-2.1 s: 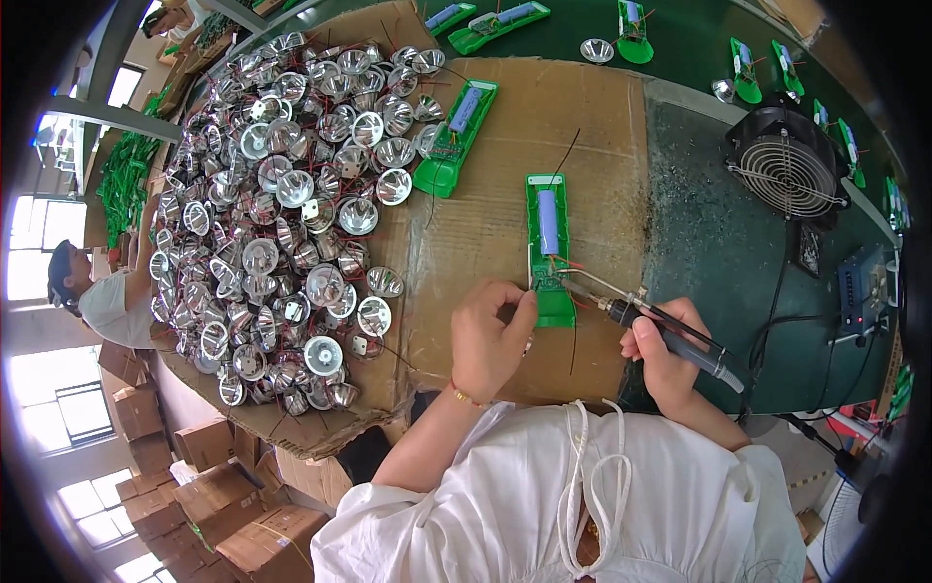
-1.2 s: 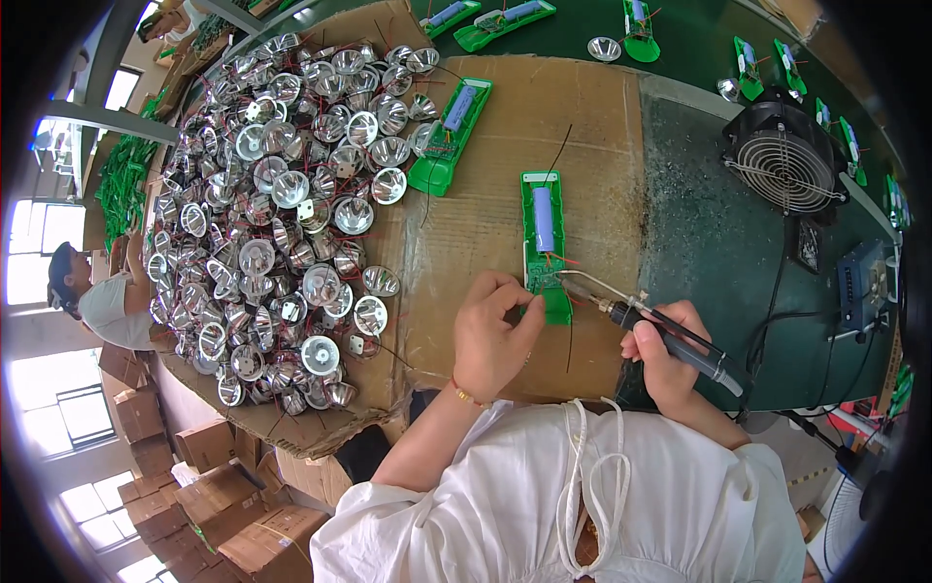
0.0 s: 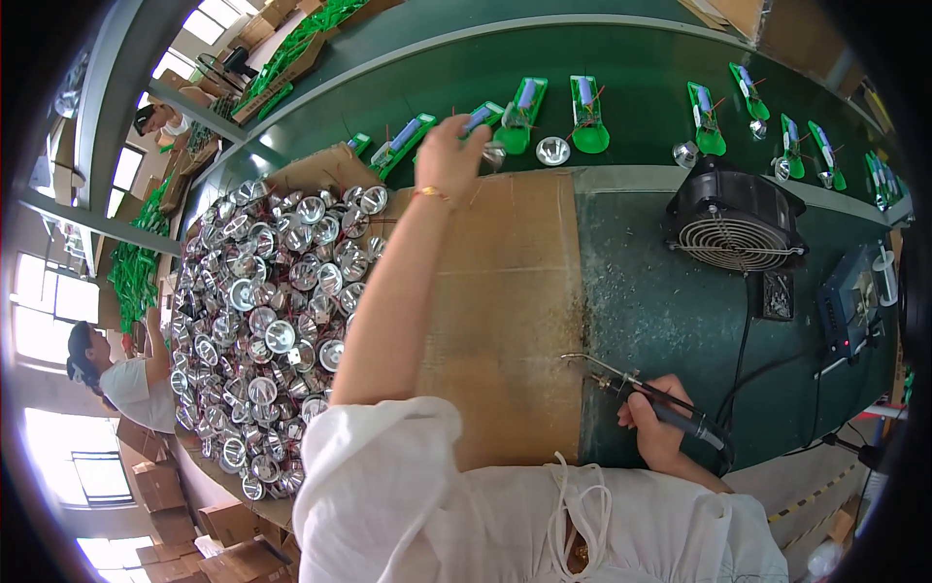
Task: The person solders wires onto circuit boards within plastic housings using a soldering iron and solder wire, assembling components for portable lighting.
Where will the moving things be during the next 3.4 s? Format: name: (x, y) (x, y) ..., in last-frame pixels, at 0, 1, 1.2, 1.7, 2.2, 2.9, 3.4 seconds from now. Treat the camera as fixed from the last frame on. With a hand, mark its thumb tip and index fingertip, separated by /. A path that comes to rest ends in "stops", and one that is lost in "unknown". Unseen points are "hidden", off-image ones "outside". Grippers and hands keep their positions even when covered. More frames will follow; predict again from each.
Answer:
soldering iron with solder feed tube: (658, 407) (668, 393) (667, 408) (623, 422) (619, 420) (616, 432) (612, 428)
green lamp housing with battery: (516, 340) (516, 340) (516, 340) (516, 340) (521, 333) (489, 326) (632, 96)
silver reflector cup with wires: hidden (416, 292) (404, 299) (490, 422) (481, 425) (469, 429) (471, 425)
left hand: (483, 135)/(466, 124) (399, 309)/(405, 312) (379, 296)/(384, 293) (499, 383)/(488, 383) (512, 376)/(505, 377) (485, 381)/(474, 378) (478, 384)/(476, 378)
right hand: (632, 391)/(641, 391) (653, 378)/(657, 378) (647, 388)/(652, 388) (595, 414)/(609, 404) (587, 411)/(601, 403) (585, 424)/(595, 416) (582, 422)/(593, 414)

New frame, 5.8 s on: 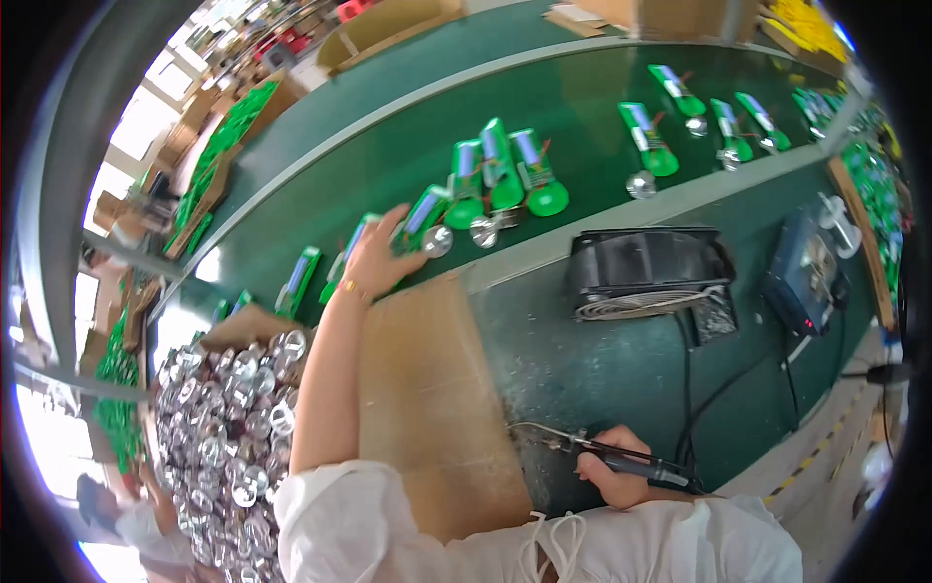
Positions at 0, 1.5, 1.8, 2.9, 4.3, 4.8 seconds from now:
soldering iron with solder feed tube: (623, 459) (595, 450) (595, 461) (570, 495) stops
green lamp housing with battery: (421, 219) (436, 464) stops
left hand: (412, 247)/(400, 201) (406, 469)/(390, 469) (417, 497)/(415, 488) (448, 494)/(448, 490) (455, 488)/(453, 491) (456, 486)/(451, 486)
right hand: (574, 457)/(588, 447) (560, 446)/(569, 443) (563, 459)/(570, 455) (541, 496)/(550, 482) (544, 478)/(555, 469) (539, 488)/(551, 478)

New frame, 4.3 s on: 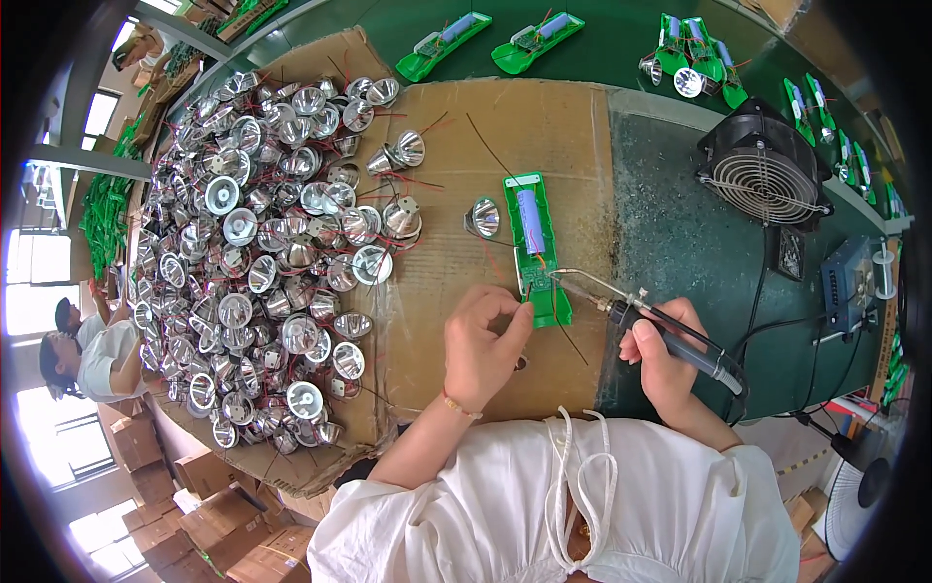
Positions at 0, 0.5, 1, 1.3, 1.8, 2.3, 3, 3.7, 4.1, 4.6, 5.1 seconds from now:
soldering iron with solder feed tube: (663, 337) (663, 343) (663, 344) (675, 344) (683, 352) (689, 355) (705, 353) (689, 353) (697, 340) (710, 338) (671, 352)
green lamp housing with battery: (536, 249) (540, 249) (539, 249) (540, 250) (535, 268) (543, 284) (570, 278) (694, 64) stops
green lamp housing with battery: (537, 41) (537, 41) (537, 41) (537, 41) (537, 41) (537, 41) (537, 41) (604, 33) (574, 95) (569, 242) (569, 242)
silver reflector cup with wires: (520, 361) (526, 357) (533, 352) (534, 353) (507, 374) hidden hidden (653, 75) stops
silver reflector cup with wires: (482, 219) (482, 219) (482, 219) (482, 219) (482, 219) (482, 219) (482, 219) (482, 219) (482, 219) (482, 219) (517, 346)
left hand: (526, 304)/(518, 308) (532, 300)/(524, 298) (538, 300)/(530, 305) (537, 300)/(529, 303) (501, 315)/(498, 306) (526, 320)/(496, 314) (539, 312)/(506, 317) (609, 37)/(595, 15) (544, 124)/(553, 94) (441, 255)/(454, 231) (535, 290)/(528, 287)
right hand: (640, 320)/(650, 316) (634, 329)/(643, 324) (635, 327)/(643, 324) (651, 326)/(659, 321) (663, 334)/(670, 332) (666, 335)/(672, 332) (684, 330)/(688, 329) (665, 339)/(677, 335) (676, 324)/(684, 324) (694, 311)/(696, 312) (645, 339)/(659, 326)

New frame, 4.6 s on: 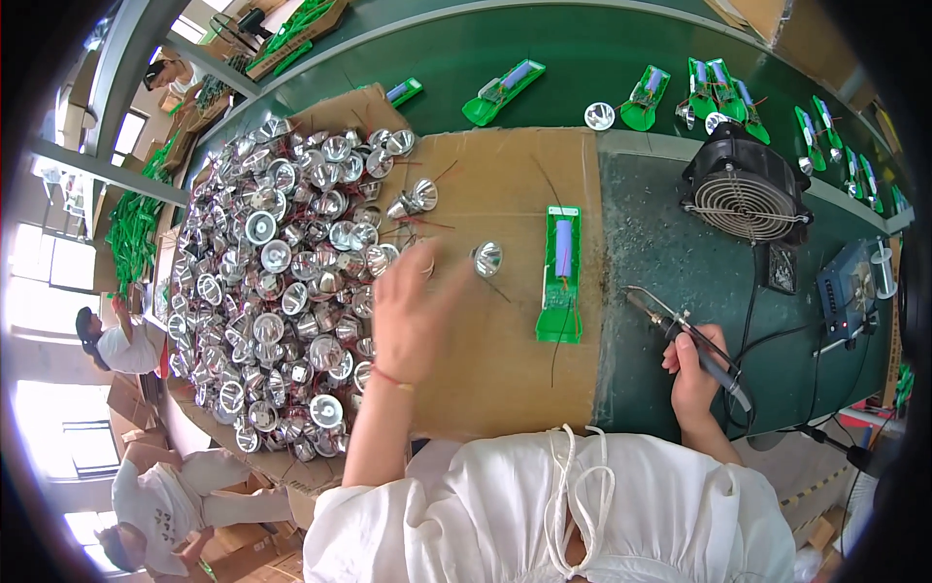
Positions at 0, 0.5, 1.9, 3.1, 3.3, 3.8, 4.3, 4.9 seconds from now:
soldering iron with solder feed tube: (699, 357) (659, 371) (668, 360) (670, 368) (671, 370) (673, 374) (657, 360) (657, 357)
silver reflector cup with wires: (486, 258) (514, 368) hidden hidden hidden hidden (521, 327) (521, 327)
left hand: (448, 289)/(459, 269) (531, 319)/(526, 316) (547, 313)/(529, 292) (549, 316)/(540, 318) (549, 314)/(539, 317) (540, 343)/(540, 335) (541, 314)/(534, 318) (543, 313)/(534, 320)
right hand: (682, 333)/(685, 334) (633, 360)/(646, 347) (640, 342)/(648, 340) (645, 350)/(654, 346) unknown

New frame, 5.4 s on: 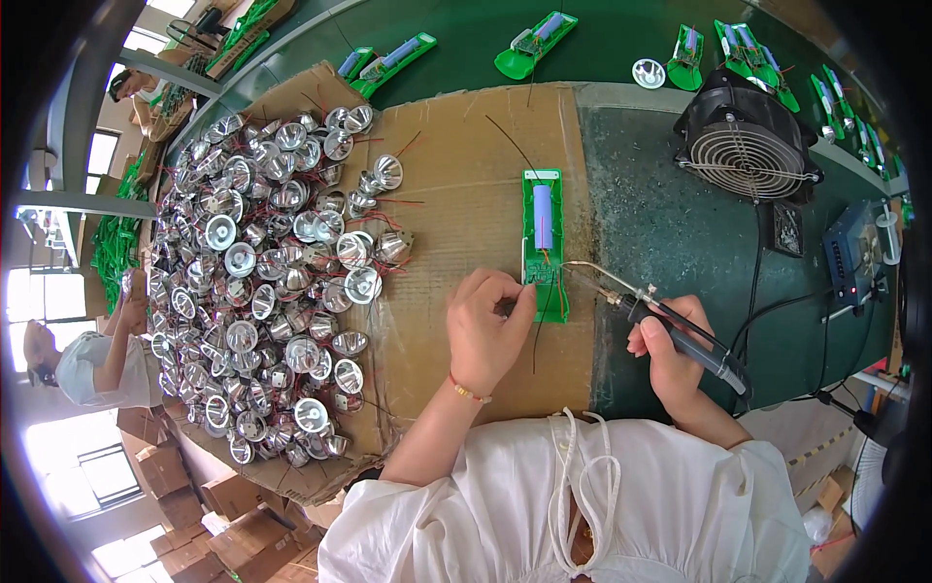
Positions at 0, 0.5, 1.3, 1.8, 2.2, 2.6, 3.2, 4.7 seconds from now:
soldering iron with solder feed tube: (676, 337) (692, 331) (690, 325) (700, 318) (699, 322) (660, 328) (651, 315) (669, 330)
green lamp housing with battery: (545, 245) (548, 241) (642, 34) stops
green lamp housing with battery: (534, 45) (534, 45) (534, 45) (537, 199) (532, 227) stops
silver reflector cup with wires: (504, 308) (513, 298) (608, 57) stops
silver reflector cup with wires: (386, 172) (386, 172) (386, 172) (386, 172) (437, 237) (495, 314) hidden hidden
left hand: (528, 286)/(519, 295) (528, 288)/(521, 294) (527, 7)/(521, 11) (499, 222)/(474, 233) (395, 139)/(388, 145) (502, 273)/(500, 275) (512, 268)/(506, 271) (527, 278)/(520, 277)
right hand: (647, 318)/(655, 311) (667, 311)/(675, 306) (662, 312)/(669, 307) (668, 292)/(672, 291) (668, 295)/(673, 294) (621, 314)/(637, 297) (615, 297)/(624, 292) (629, 307)/(639, 302)

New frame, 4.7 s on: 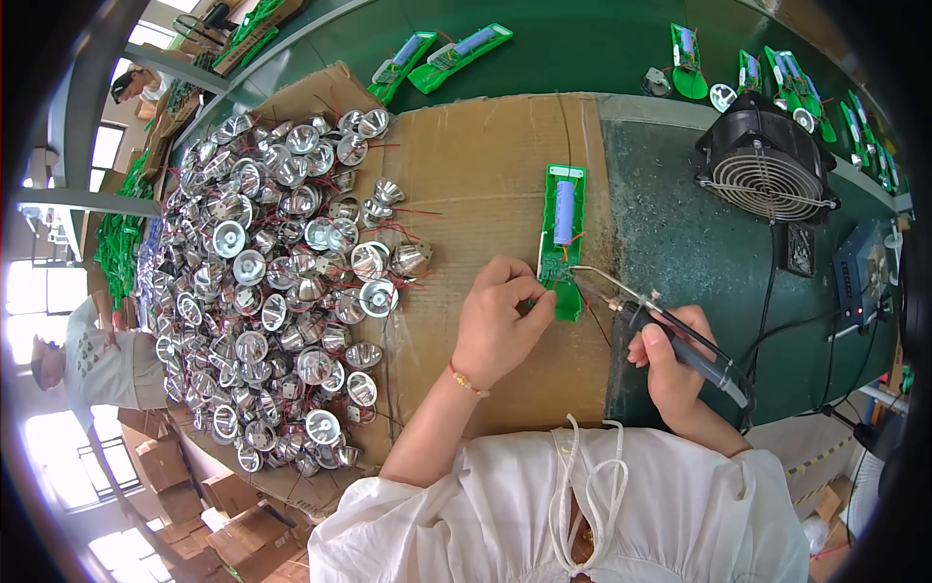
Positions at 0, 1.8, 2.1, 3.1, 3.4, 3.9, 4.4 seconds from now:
soldering iron with solder feed tube: (684, 350) (705, 321) (708, 332) (649, 336) (648, 335) (653, 335) hidden
green lamp housing with battery: (561, 242) (598, 45) stops
green lamp housing with battery: (460, 57) (460, 57) (460, 57) (536, 236) stops
silver reflector cup with wires: (387, 191) hidden (417, 216) hidden hidden hidden hidden
left hand: (545, 293)/(538, 292) (433, 206)/(425, 207) (420, 197)/(416, 200) (510, 284)/(504, 287) (511, 280)/(506, 286) (510, 279)/(505, 284) (508, 280)/(500, 279)
right hand: (647, 326)/(656, 321) (680, 300)/(684, 299) (677, 302)/(682, 301) (616, 319)/(628, 312) (613, 319)/(625, 312) (621, 319)/(632, 311) unknown

